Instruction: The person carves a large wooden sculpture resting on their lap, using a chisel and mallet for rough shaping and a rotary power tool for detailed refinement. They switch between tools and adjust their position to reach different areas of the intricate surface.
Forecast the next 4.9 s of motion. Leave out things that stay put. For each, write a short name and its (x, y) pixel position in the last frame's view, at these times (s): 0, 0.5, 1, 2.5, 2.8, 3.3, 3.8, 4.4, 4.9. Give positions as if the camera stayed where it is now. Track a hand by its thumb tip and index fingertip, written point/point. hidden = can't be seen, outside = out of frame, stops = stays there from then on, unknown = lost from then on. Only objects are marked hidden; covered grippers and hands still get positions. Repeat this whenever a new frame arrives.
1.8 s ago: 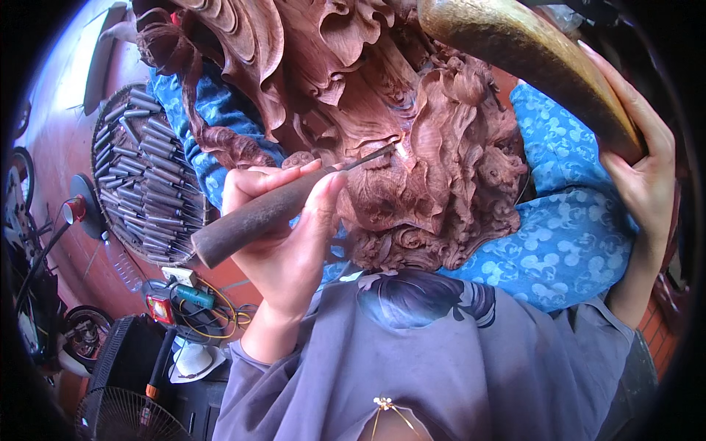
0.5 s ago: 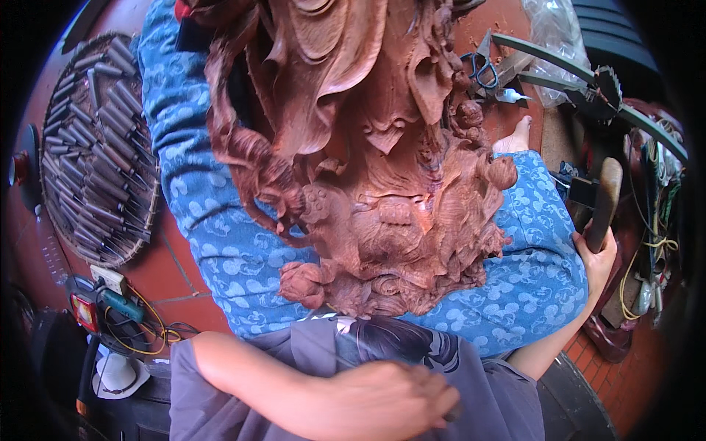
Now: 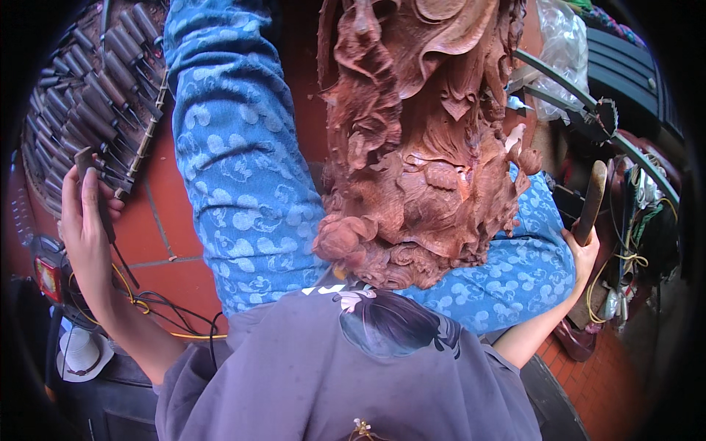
wooden mallet stick: (591, 203) (598, 205) (583, 193) (579, 171) (579, 175) (579, 177) stops
narrow chisel with wooden handle: (103, 209) (119, 196) (113, 124) hidden hidden hidden hidden hidden hidden
left hand: (86, 174)/(90, 159) (111, 170)/(111, 167) (113, 118)/(98, 121) (79, 206)/(78, 204) (84, 197)/(86, 196) (116, 167)/(107, 170) (122, 148)/(124, 155) (156, 120)/(153, 129) (159, 111)/(161, 121)
right hand: (564, 231)/(575, 226) (569, 233)/(579, 231) (564, 224)/(573, 209) (568, 204)/(578, 191) (567, 210)/(578, 195) (565, 211)/(576, 196) stops

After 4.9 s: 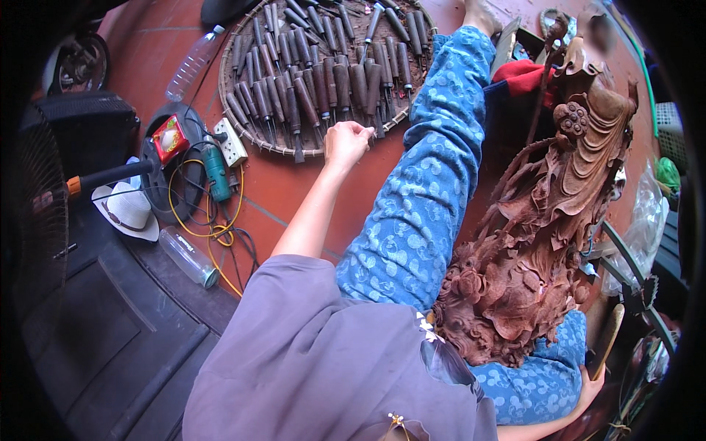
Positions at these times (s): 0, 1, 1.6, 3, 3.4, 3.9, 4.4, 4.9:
chisel with dark wooden handle: (238, 110) (238, 110) (221, 110) (233, 112) stops
left hand: (369, 131)/(363, 138) (356, 151)/(352, 154) (240, 128)/(241, 137) (468, 188)/(461, 147) (472, 176)/(459, 163) stops

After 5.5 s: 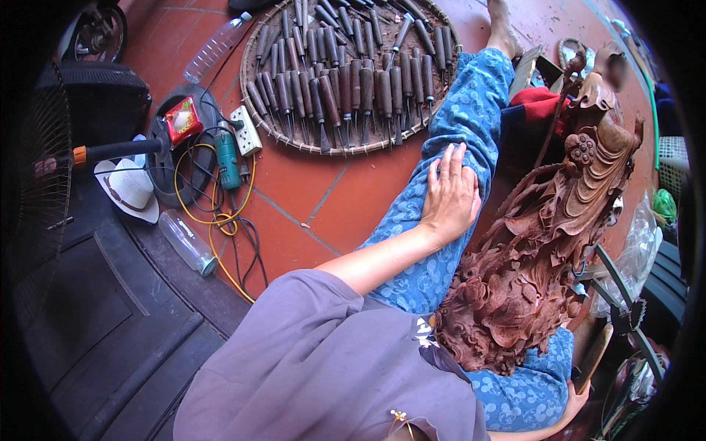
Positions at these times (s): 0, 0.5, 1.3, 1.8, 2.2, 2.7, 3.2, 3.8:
wooden mallet stick: (593, 357) (594, 358) (594, 359) (590, 362) (584, 368) stops
wide-blade chisel with wooden handle: (396, 95) (396, 95) (396, 95) (387, 79) (381, 69) (352, 88) (525, 370) (528, 338)
left hand: (476, 191)/(470, 179) (477, 190)/(471, 179) (476, 191)/(471, 177) (401, 113)/(396, 115) (393, 97)/(375, 86) (401, 109)/(400, 123) (505, 437)/(517, 422) (496, 409)/(496, 386)
right hand: (569, 382)/(582, 373) (570, 383)/(582, 374) (570, 383)/(582, 375) (565, 385)/(581, 375) (560, 387)/(571, 383) stops

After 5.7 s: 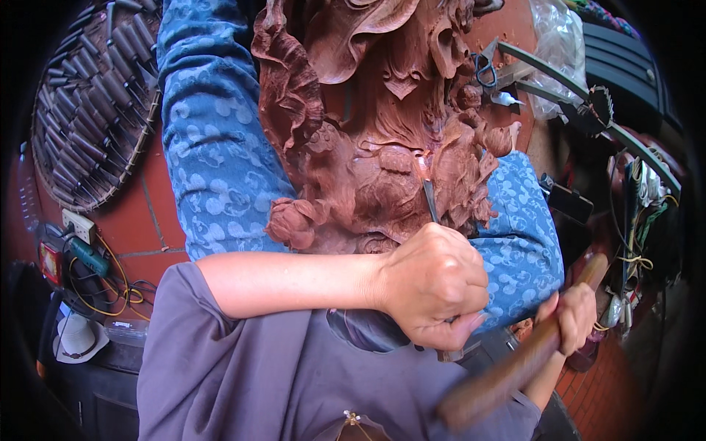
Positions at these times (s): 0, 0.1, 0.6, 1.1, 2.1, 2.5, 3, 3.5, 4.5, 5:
wooden mallet stick: (527, 353) (527, 351) (529, 346) (530, 355) (519, 349) (522, 370) (534, 348) (530, 354) (596, 233) (603, 245)
wide-blade chisel with wooden handle: (435, 220) (434, 214) (440, 216) (443, 227) (443, 221) (442, 213) (437, 208) (438, 207) (148, 144) hidden
left hand: (464, 318)/(455, 300) (465, 312)/(454, 294) (467, 314)/(454, 296) (476, 329)/(457, 307) (475, 319)/(456, 301) (496, 311)/(470, 302) (492, 297)/(473, 289) (478, 300)/(459, 288) (151, 155)/(169, 134) (81, 132)/(71, 141)
right hand: (558, 287)/(566, 300) (557, 285)/(567, 301) (554, 283)/(565, 296) (551, 287)/(565, 301) (545, 283)/(556, 299) (546, 298)/(562, 312) (553, 280)/(567, 296) (552, 284)/(562, 298) (562, 252)/(571, 246) (567, 260)/(574, 258)

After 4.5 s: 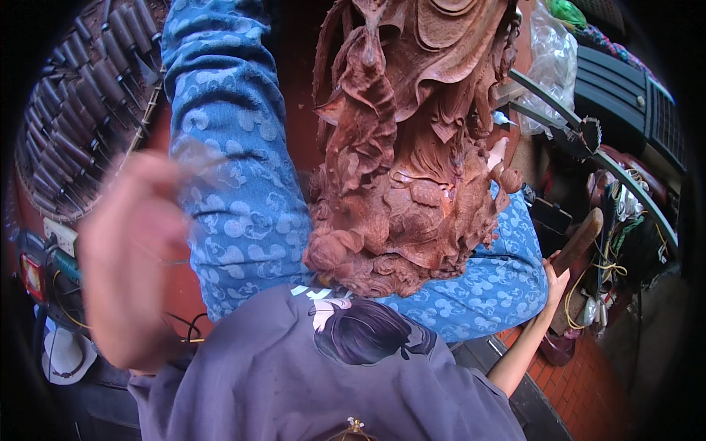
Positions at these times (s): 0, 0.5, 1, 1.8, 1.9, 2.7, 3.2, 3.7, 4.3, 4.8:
wooden mallet stick: (576, 245) (582, 255) (566, 251) (492, 158) (486, 129) (504, 123) stops
large carved wooden sculpture: (410, 123) (410, 123) (410, 123) (368, 63) (350, 52) outside outside (350, 54) (379, 74) (379, 74)
rotary tool handpiece: hidden hidden hidden hidden hidden (437, 268) (437, 268) (439, 276) (458, 355) (439, 332)
small rotary burr bit: hidden hidden hidden hidden hidden hidden hidden (452, 272) (463, 318) (436, 279)
left hand: (174, 195)/(188, 163) (61, 136)/(49, 146) (71, 110)/(66, 105) (203, 77)/(175, 44) (196, 78)/(157, 46) (185, 49)/(155, 23) (201, 64)/(186, 19) (223, 86)/(200, 39) (457, 368)/(427, 351) (439, 331)/(400, 324)
right hand: (544, 261)/(552, 256) (549, 268)/(555, 266) (541, 272)/(548, 267) (483, 159)/(495, 154) (473, 131)/(485, 125) (412, 246)/(412, 246) (409, 253)/(406, 256) (423, 268)/(419, 267) (410, 344)/(427, 326) (383, 342)/(399, 322)

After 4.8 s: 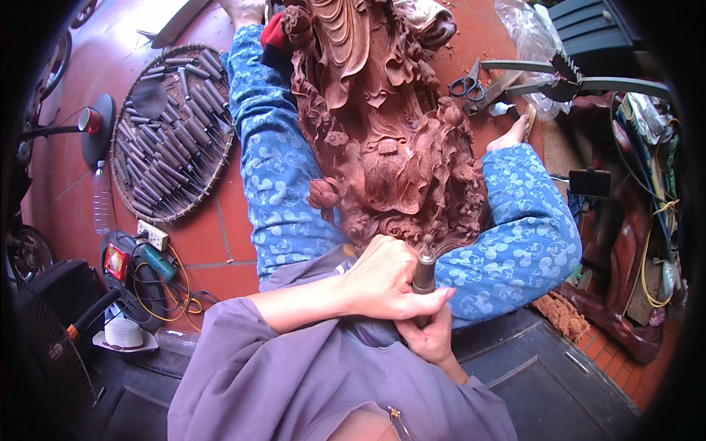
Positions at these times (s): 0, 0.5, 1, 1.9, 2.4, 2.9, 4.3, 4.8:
rotary tool handpiece: (424, 281) (399, 276) (441, 279) (430, 230) (430, 232) (436, 270) (418, 271) (435, 274)
small rotary burr bit: (428, 241) (396, 250) (537, 187) hidden hidden hidden hidden hidden
small rotary burr bit: hidden hidden hidden hidden (581, 98) (473, 234) (435, 214) (422, 200)
left hand: (442, 296)/(396, 286) (437, 286)/(415, 300) (442, 293)/(421, 303) (429, 247)/(416, 261) (437, 251)/(421, 262) (454, 282)/(431, 288) (442, 251)/(440, 260) (420, 198)/(437, 196)
right hand: (391, 316)/(402, 292) (499, 286)/(463, 264) (545, 200)/(545, 187) (566, 74)/(570, 70) (598, 97)/(589, 87) (475, 236)/(465, 216) (458, 266)/(448, 241) (436, 283)/(405, 278)

